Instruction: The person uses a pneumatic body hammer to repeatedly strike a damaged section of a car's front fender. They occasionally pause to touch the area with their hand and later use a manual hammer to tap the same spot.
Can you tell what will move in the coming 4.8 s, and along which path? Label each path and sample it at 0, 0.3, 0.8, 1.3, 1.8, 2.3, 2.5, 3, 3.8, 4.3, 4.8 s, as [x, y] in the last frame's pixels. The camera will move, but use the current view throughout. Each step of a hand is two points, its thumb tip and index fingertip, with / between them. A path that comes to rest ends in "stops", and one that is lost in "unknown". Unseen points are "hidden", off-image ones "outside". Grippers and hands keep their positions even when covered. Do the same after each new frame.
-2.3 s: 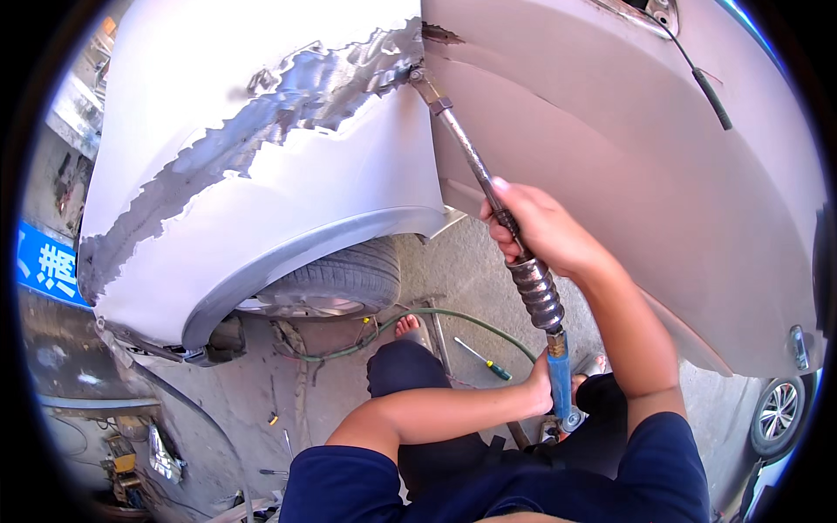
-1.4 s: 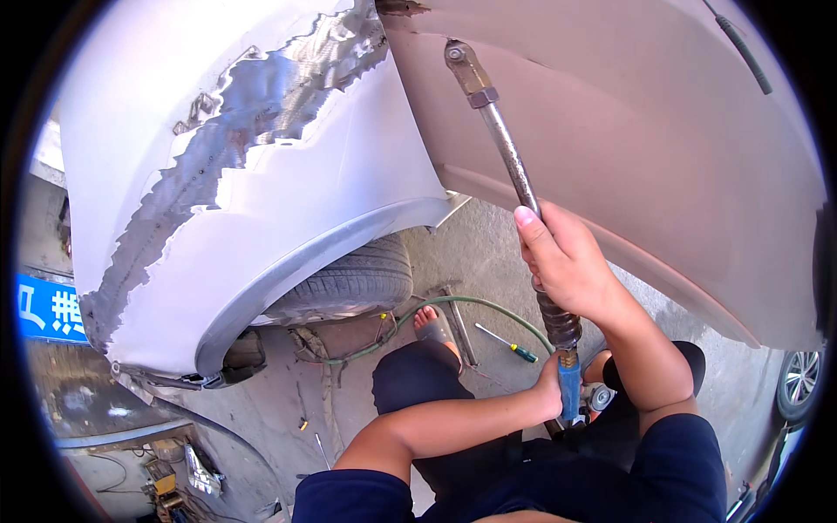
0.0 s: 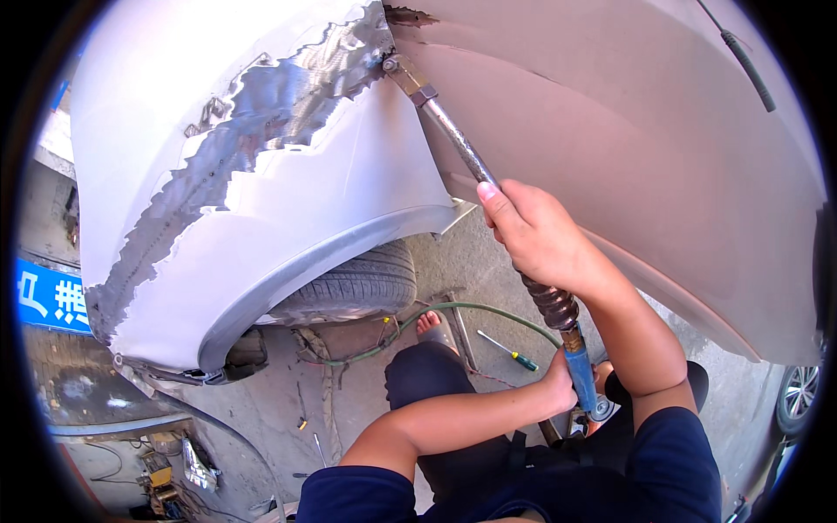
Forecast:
steel slide hammer dent puller: [500, 203] [500, 203] [501, 199] [498, 203] [495, 213] [503, 224] [513, 232] [499, 197] [508, 190] [517, 191] [526, 183]
blue spot welding gun: [581, 377] [582, 377] [583, 375] [581, 370] [577, 373] [570, 385] [572, 391] [581, 369] [579, 370] [593, 376] [605, 373]
left hand: [569, 337]/[587, 352] [576, 336]/[591, 353] [578, 333]/[587, 351] [573, 329]/[580, 348] [568, 334]/[575, 348] [562, 345]/[581, 354] [564, 350]/[582, 358] [567, 332]/[590, 333] [569, 335]/[589, 342] [582, 340]/[601, 352] [593, 335]/[612, 349]
right hand: [485, 187]/[502, 221] [483, 187]/[502, 221] [481, 185]/[504, 218] [462, 205]/[479, 214] [486, 180]/[495, 222] [485, 211]/[502, 232] [502, 219]/[513, 243] [486, 179]/[499, 207] [491, 175]/[505, 205] [491, 175]/[511, 207] [493, 172]/[519, 207]

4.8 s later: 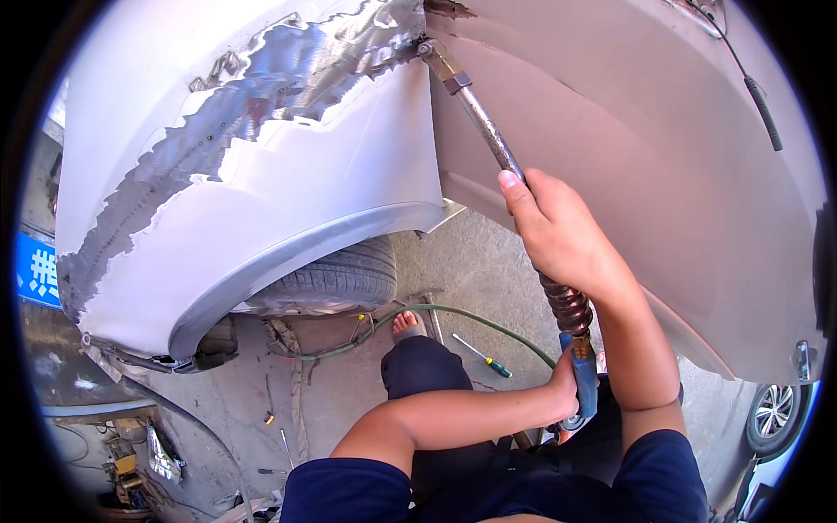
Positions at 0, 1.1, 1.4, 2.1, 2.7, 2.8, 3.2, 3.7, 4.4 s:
steel slide hammer dent puller: [526, 190] [519, 200] [518, 199] [512, 199] [511, 215] [504, 214] [518, 248] [514, 208] [529, 174]
blue spot welding gun: [585, 382] [578, 390] [578, 389] [575, 387] [567, 392] [560, 392] [549, 409] [566, 388] [581, 382]
left hand: [574, 345]/[592, 359] [570, 354]/[587, 365] [573, 352]/[587, 363] [562, 342]/[584, 363] [564, 350]/[570, 371] [562, 352]/[565, 371] [545, 369]/[568, 388] [552, 342]/[573, 360] [574, 332]/[597, 354]
right hand: [507, 173]/[524, 211] [503, 184]/[521, 218] [499, 181]/[517, 213] [499, 229]/[504, 224] [496, 165]/[508, 223] [495, 176]/[506, 224] [519, 246]/[525, 270] [520, 197]/[512, 217] [523, 157]/[523, 179]

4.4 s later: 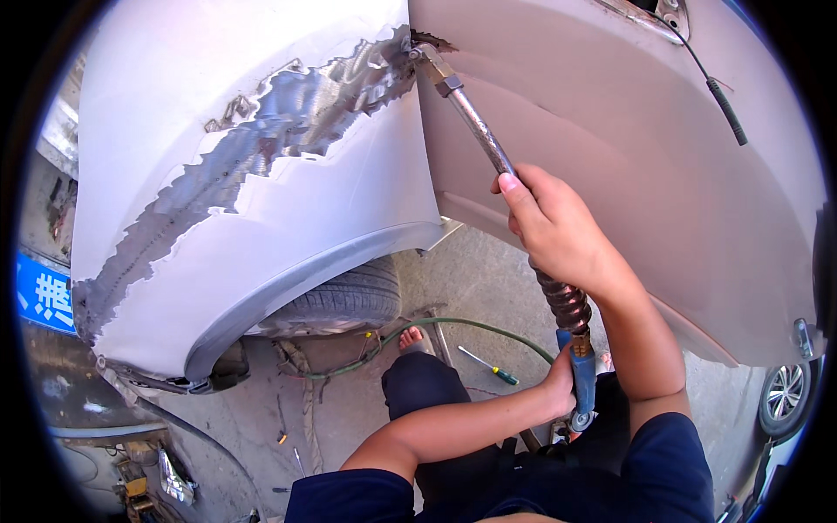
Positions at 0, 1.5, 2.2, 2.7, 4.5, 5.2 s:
steel slide hammer dent puller: [518, 190] [556, 205] [553, 215] [541, 229] [526, 338] [527, 325]
blue spot welding gun: [583, 382] [626, 376] [612, 379] [598, 377] [567, 422] [567, 422]
left hand: [573, 335]/[597, 354] [627, 341]/[629, 361] [620, 343]/[623, 366] [611, 342]/[613, 360] [473, 250]/[518, 249] [497, 263]/[542, 267]
right hand: [508, 178]/[510, 196] [542, 248]/[558, 243] [553, 275]/[566, 269] [551, 304]/[559, 290] [503, 320]/[516, 308] [448, 349]/[451, 342]

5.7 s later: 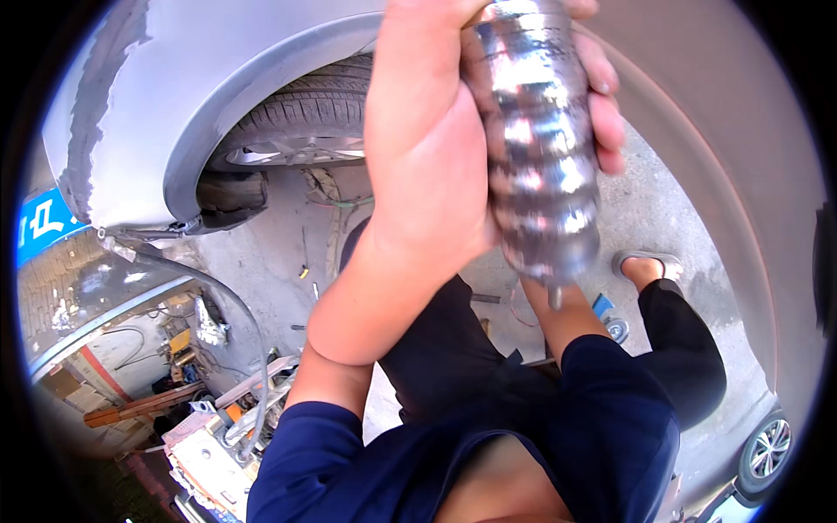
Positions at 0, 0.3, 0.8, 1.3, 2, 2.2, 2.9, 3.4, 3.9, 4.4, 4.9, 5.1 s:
steel slide hammer dent puller: [532, 118] [545, 49] outside outside outside outside outside outside outside stops
dark metal body hammer: hidden [510, 194] [531, 212] [534, 228] [581, 296] [562, 276] [635, 312] hidden hidden hidden hidden hidden
left hand: outside/[569, 28] outside/[587, 0] outside outside outside outside outside outside/[605, 14] [529, 22]/[601, 44] [527, 27]/[596, 46] stops
right hand: [493, 207]/[502, 205] [507, 203]/[514, 209] [530, 238]/[530, 240] [537, 249]/[540, 257] [588, 330]/[587, 340] [578, 299]/[575, 311] [631, 386]/[634, 384] [758, 165]/[736, 164] unknown

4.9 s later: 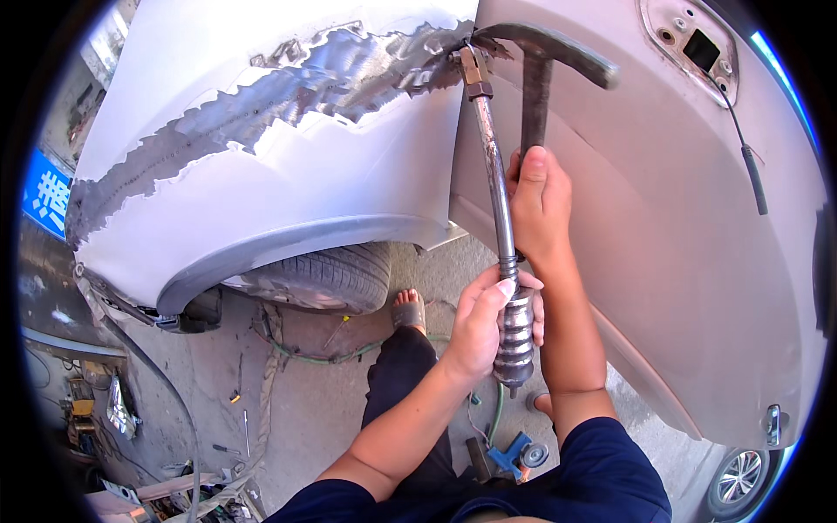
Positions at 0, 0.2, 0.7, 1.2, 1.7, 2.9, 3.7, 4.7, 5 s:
steel slide hammer dent puller: [504, 229] [504, 229] [502, 229] [503, 231] [462, 324] [512, 400] [464, 421] [441, 412] [453, 411]
dark metal body hammer: [534, 120] [521, 119] [518, 116] [511, 118] [627, 314] [532, 350] stops
left hand: [507, 280]/[534, 284] [506, 281]/[533, 284] [502, 281]/[530, 284] [508, 296]/[531, 298] [493, 372]/[503, 365] [533, 403]/[529, 402] [481, 414]/[481, 413] [456, 405]/[450, 406] [466, 404]/[461, 405]
right hand: [526, 143]/[513, 170] [525, 144]/[512, 173] [526, 142]/[511, 172] [518, 143]/[509, 169] [623, 342]/[590, 358] [520, 369]/[503, 381] [480, 396]/[474, 399] [494, 429]/[498, 413] [495, 429]/[500, 414]

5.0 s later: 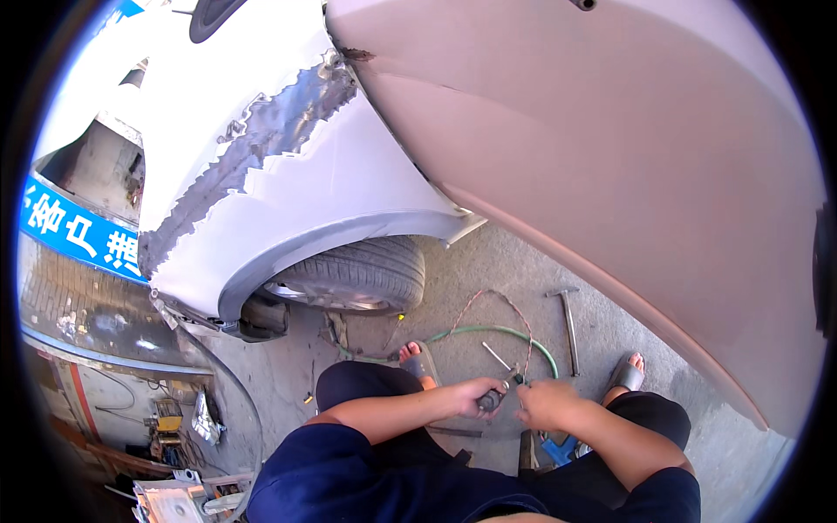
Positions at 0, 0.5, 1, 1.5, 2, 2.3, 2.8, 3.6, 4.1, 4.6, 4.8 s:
steel slide hammer dent puller: [490, 399] [479, 400] [476, 403] [477, 407] [476, 407] [475, 407] [475, 406] [493, 399] [509, 406] [507, 379] [489, 387]
left hand: [503, 390]/[499, 393] [491, 391]/[486, 393] [489, 395]/[485, 398] [490, 400]/[485, 400] [490, 401]/[485, 400] [489, 401]/[485, 401] [489, 400]/[484, 401] [496, 409]/[500, 401] [512, 430]/[507, 400] [487, 373]/[493, 372] [487, 357]/[501, 371]
right hand: [518, 415]/[527, 400] [520, 415]/[529, 399] [520, 416]/[529, 402] [520, 417]/[528, 401] [517, 417]/[528, 402] [518, 417]/[527, 402] [519, 418]/[527, 402] [518, 398]/[535, 400] [504, 379]/[498, 389] [496, 361]/[492, 367] [486, 370]/[481, 374]

